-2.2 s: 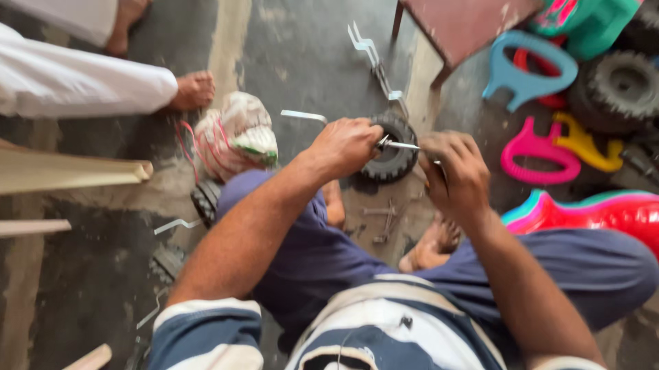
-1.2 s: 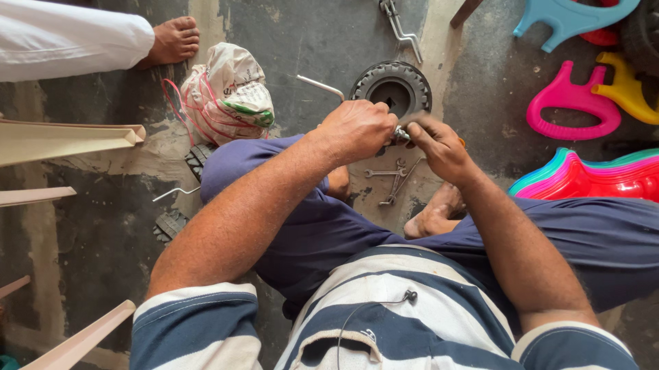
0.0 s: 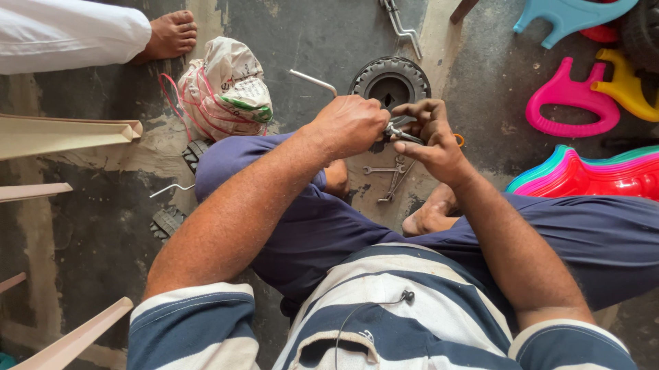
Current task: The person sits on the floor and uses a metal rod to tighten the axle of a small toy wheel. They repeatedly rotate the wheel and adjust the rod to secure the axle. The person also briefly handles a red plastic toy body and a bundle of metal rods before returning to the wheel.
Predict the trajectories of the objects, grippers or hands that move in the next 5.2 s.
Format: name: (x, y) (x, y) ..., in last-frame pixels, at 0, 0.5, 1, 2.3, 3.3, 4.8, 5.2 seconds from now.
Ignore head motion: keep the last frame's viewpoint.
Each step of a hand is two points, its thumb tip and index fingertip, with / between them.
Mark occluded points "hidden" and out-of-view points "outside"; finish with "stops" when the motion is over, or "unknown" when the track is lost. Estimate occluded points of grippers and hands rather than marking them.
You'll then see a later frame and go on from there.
bent metal crank axle rod: (371, 121) (367, 118) (342, 109) (362, 129) (361, 125) (336, 110) (373, 131)
left hand: (374, 128)/(371, 128) (370, 126)/(366, 126) (357, 123)/(346, 114) (374, 141)/(378, 118) (370, 136)/(375, 117) (346, 126)/(341, 99) (387, 147)/(393, 110)
right hand: (403, 140)/(404, 121) (403, 138)/(401, 126) (430, 153)/(427, 147) (388, 145)/(399, 121) (392, 139)/(395, 124) (438, 146)/(436, 144) (390, 144)/(380, 130)

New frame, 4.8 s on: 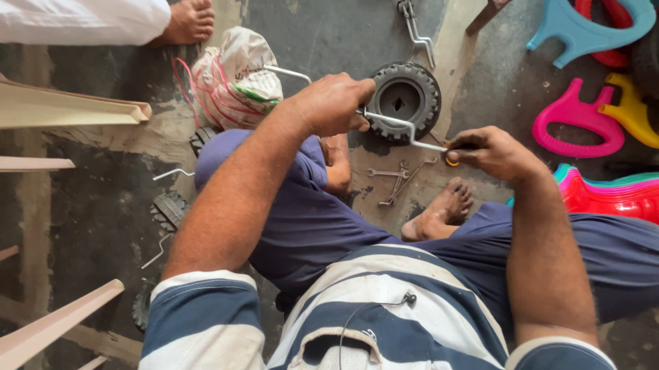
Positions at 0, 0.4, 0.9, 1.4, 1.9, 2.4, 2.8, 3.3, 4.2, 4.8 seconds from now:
bent metal crank axle rod: (352, 110) (388, 134) (345, 111) (315, 64) (333, 62) (320, 51) (372, 56) (458, 119) (404, 97) (393, 114)
black plastic toy wheel: (401, 101) (401, 101) (401, 101) (401, 101) (401, 97) (430, 75) (587, 78) outside (557, 87) (499, 141)
left hand: (363, 126)/(360, 100) (400, 151)/(411, 116) (373, 123)/(362, 110) (335, 72)/(321, 62) (340, 70)/(332, 61) (327, 49)/(314, 45) (379, 59)/(374, 52) (450, 127)/(448, 119) (390, 108)/(394, 107) (390, 131)/(391, 129)
right hand: (449, 155)/(446, 153) (404, 149)/(395, 133) (436, 152)/(431, 149) (451, 132)/(459, 126) (421, 103)/(443, 99) (448, 94)/(480, 69) (545, 106)/(529, 67) outside (643, 132)/(612, 86) (562, 137)/(536, 96)

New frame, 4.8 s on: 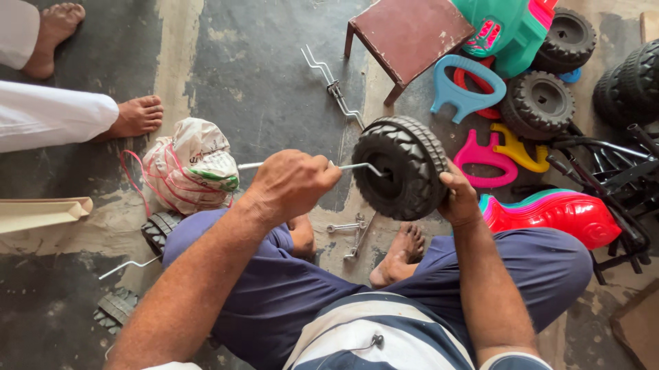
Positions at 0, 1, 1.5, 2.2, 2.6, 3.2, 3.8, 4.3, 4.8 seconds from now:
bent metal crank axle rod: (321, 169) (335, 172) (327, 161) (332, 162) (341, 161) (339, 162) (335, 185) (332, 150) (347, 163)
black plastic toy wheel: (399, 169) (383, 158) (367, 176) (401, 151) (394, 154) (390, 151) (373, 160) (368, 151) (363, 144)
left hand: (321, 183)/(322, 181) (341, 174)/(335, 173) (326, 162)/(327, 160) (326, 168)/(328, 163) (329, 169)/(330, 168) (334, 164)/(335, 165) (338, 183)/(333, 187) (317, 153)/(317, 156) (350, 173)/(345, 175)
right hand: (447, 172)/(422, 148) (383, 192)/(400, 154) (411, 174)/(399, 153) (437, 183)/(437, 144) (395, 176)/(416, 149) (402, 172)/(423, 144) (421, 165)/(415, 145) (398, 176)/(404, 145) (396, 166)/(399, 144)

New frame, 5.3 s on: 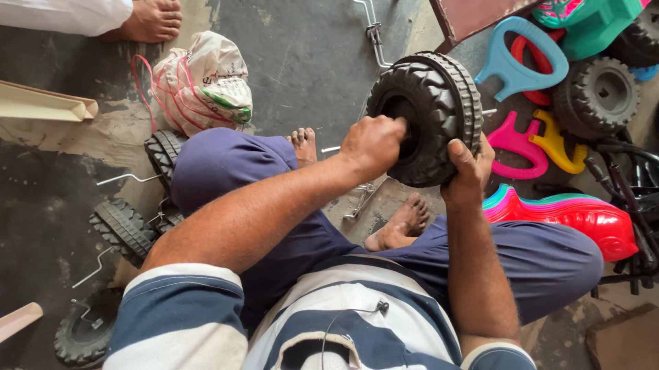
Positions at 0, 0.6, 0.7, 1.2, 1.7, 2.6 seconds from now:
bent metal crank axle rod: (406, 129) (427, 120) (449, 122) (498, 160) (449, 136) (386, 143)
black plastic toy wheel: (424, 119) (437, 122) (449, 118) (474, 157) (440, 135) (376, 134)
left hand: (398, 135)/(396, 135) (398, 137)/(406, 127) (399, 137)/(408, 129) (403, 125)/(422, 113) (361, 141)/(385, 134) (336, 148)/(346, 137)
right hand: (456, 145)/(452, 123) (448, 166)/(461, 129) (488, 169)/(484, 136) (550, 134)/(544, 125) (472, 126)/(484, 110) (407, 201)/(410, 193)

